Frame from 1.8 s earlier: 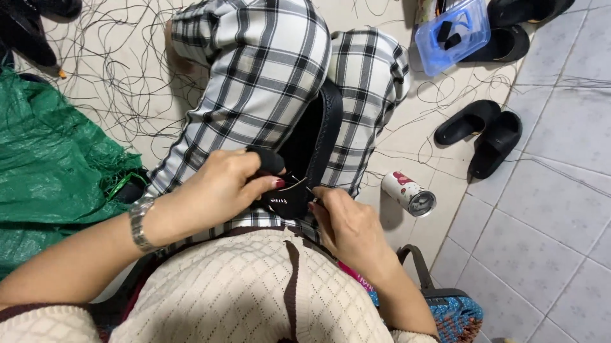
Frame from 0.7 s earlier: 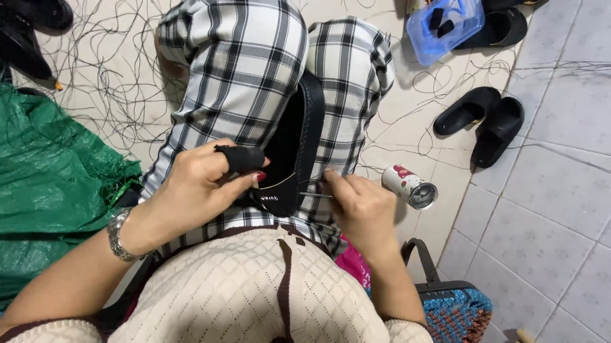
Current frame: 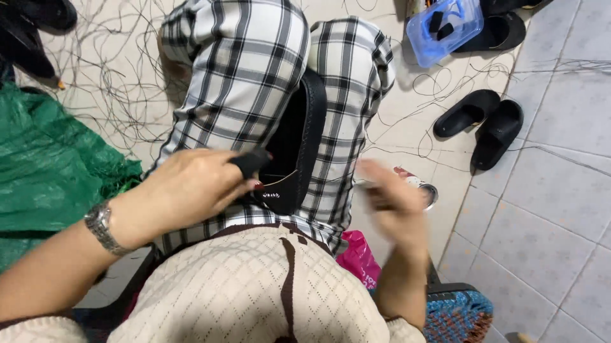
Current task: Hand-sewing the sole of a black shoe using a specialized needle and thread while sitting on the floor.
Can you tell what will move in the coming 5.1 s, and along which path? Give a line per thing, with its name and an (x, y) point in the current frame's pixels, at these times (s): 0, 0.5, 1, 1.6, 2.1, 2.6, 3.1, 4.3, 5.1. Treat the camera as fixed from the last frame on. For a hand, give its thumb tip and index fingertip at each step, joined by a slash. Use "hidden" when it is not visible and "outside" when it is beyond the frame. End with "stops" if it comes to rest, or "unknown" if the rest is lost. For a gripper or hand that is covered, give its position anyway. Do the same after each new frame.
black slide shoe: (294, 143) (294, 143) (294, 143) (295, 144) (292, 142) (328, 163) (307, 149) (287, 143) (287, 143)
sewing awl with hooked needle: (368, 185) (339, 202) (338, 193) (331, 192) (319, 190) hidden hidden (357, 200) (545, 204)
black sewing thread: (320, 181) (302, 193) (189, 153) (283, 180) (288, 180) hidden hidden (265, 160) (435, 180)
left hand: (250, 182)/(243, 177) (271, 186)/(226, 184) (88, 103)/(49, 117) (275, 199)/(245, 199) (277, 197)/(258, 197) (308, 228)/(291, 226) (253, 221)/(252, 216) (230, 155)/(243, 139) (66, 103)/(69, 83)
right hand: (374, 203)/(364, 170) (318, 193)/(320, 190) (331, 196)/(318, 171) (337, 206)/(309, 174) (319, 200)/(303, 178) (345, 164)/(392, 117) (324, 138)/(354, 83) (324, 212)/(340, 180) (554, 170)/(551, 180)

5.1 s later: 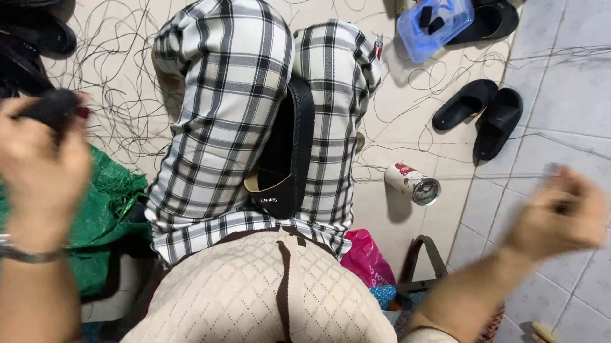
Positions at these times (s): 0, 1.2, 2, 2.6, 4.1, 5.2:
black slide shoe: (284, 150) (284, 150) (294, 139) (289, 142) (283, 143) (283, 143)
sewing awl with hooked needle: (561, 198) (345, 165) (332, 182) (317, 182) (352, 178) (340, 187)
black sewing thread: (439, 178) (309, 176) (285, 174) (290, 177) (298, 174) (307, 186)
left hand: (74, 121)/(76, 101) (249, 227)/(219, 235) (278, 196)/(252, 196) (282, 199)/(264, 199) (240, 178)/(254, 168) (249, 188)/(248, 181)
right hand: (570, 162)/(568, 173) (320, 156)/(320, 166) (336, 193)/(309, 172) (324, 192)/(306, 181) (353, 183)/(352, 174) (322, 170)/(325, 160)

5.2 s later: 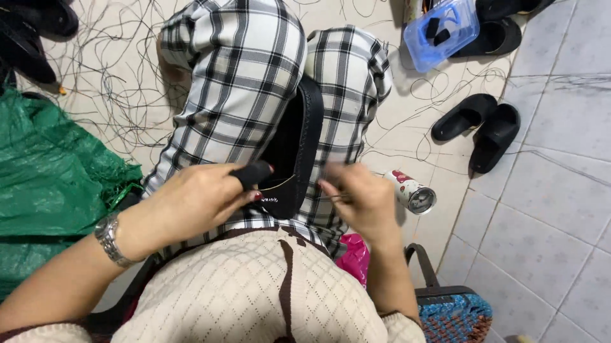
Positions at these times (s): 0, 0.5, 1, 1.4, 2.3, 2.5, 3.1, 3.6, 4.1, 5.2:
sewing awl with hooked needle: (339, 196) (337, 204) (322, 203) (352, 184) (325, 210) (336, 207) (334, 195) (318, 187) (314, 187) (354, 207)
black sewing thread: (307, 194) (307, 198) (283, 192) (221, 170) (295, 187) (282, 169) (291, 182) (290, 180) (276, 180) (265, 171)
left hand: (251, 195)/(250, 188) (266, 231)/(295, 194) (235, 226)/(203, 239) (99, 131)/(83, 141) (279, 158)/(284, 179) (260, 134)/(266, 157) (284, 200)/(263, 200) (282, 199)/(266, 198) (254, 178)/(236, 181) (229, 165)/(241, 153)
right hand: (321, 179)/(325, 169) (319, 205)/(317, 173) (300, 191)/(304, 199) (344, 185)/(339, 175) (308, 203)/(308, 206) (320, 200)/(316, 166) (335, 202)/(309, 176) (318, 194)/(299, 182) (321, 190)/(322, 184) (327, 215)/(336, 203)

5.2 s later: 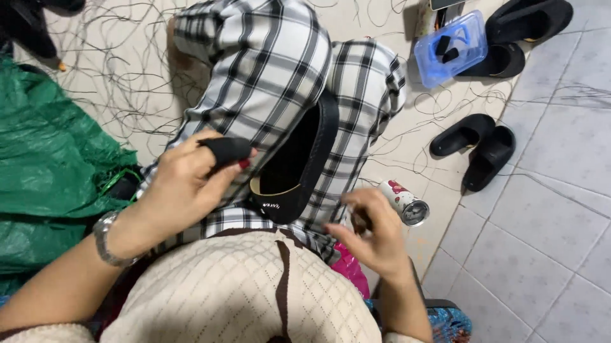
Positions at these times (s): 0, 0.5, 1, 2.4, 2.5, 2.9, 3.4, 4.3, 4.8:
sewing awl with hooked needle: (358, 219) (326, 219) hidden (333, 196) (335, 198) (334, 204) (310, 190) (348, 224) (331, 212)
black sewing thread: (272, 179) (281, 185) (432, 207) (263, 176) (285, 182) (296, 190) (289, 182) (278, 182) (285, 185)
left hand: (236, 171)/(250, 159) (253, 185)/(254, 182) (138, 128)/(128, 138) (200, 148)/(184, 148) (266, 199)/(252, 186) (292, 205)/(268, 209) (274, 201)/(256, 196) (250, 173)/(264, 165) (262, 186)/(270, 175)
right hand: (330, 225)/(340, 214) (337, 207)/(328, 192) unknown

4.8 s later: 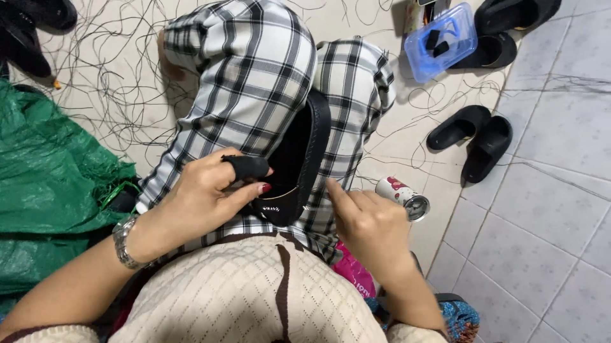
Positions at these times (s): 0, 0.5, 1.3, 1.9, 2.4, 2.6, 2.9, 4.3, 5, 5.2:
sewing awl with hooked needle: (329, 210) (325, 211) (319, 214) (332, 192) (327, 196) (320, 192) (305, 182) (350, 211) (433, 179) (331, 214)
black sewing thread: (283, 184) (436, 225) (288, 195) (283, 184) (292, 186) (290, 184) (290, 178) (285, 180) (335, 182) (286, 188)
left hand: (259, 186)/(266, 174) (165, 131)/(154, 132) (242, 219)/(208, 224) (271, 207)/(252, 190) (284, 204)/(262, 205) (282, 204)/(263, 203) (274, 199)/(254, 198) (257, 183)/(265, 162) (221, 164)/(227, 139) (239, 209)/(216, 208)

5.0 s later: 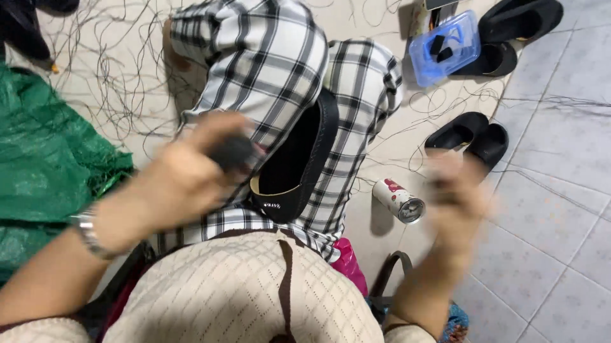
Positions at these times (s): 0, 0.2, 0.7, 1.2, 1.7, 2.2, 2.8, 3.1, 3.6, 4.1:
black slide shoe: (298, 160) (298, 160) (298, 160) (298, 160) (311, 140) (305, 147) (305, 147) (302, 154) (304, 155) (310, 143)
sewing awl with hooked needle: (439, 189) (337, 218) (360, 225) (354, 189) (312, 173) (305, 241) (342, 188) (338, 195) (321, 186) (316, 178)
black sewing thread: (344, 187) (293, 190) (316, 215) (311, 191) (295, 195) (277, 199) (227, 129) (302, 170) (303, 170) (295, 165)
left hand: (232, 163)/(240, 138) (246, 209)/(223, 206) (276, 233)/(299, 217) (260, 219)/(230, 217) (279, 197)/(254, 201) (207, 192)/(232, 164) (151, 72)/(132, 68) (304, 150)/(296, 141) (308, 138)/(291, 138) (283, 189)/(262, 172)
right hand: (453, 192)/(453, 162) (319, 218)/(321, 210) (358, 227)/(353, 232) (333, 181)/(332, 188) (310, 153)/(352, 110) (309, 253)/(300, 238) (345, 196)/(319, 168) (341, 207)/(319, 169) (334, 202)/(315, 176) (323, 185)/(323, 168)

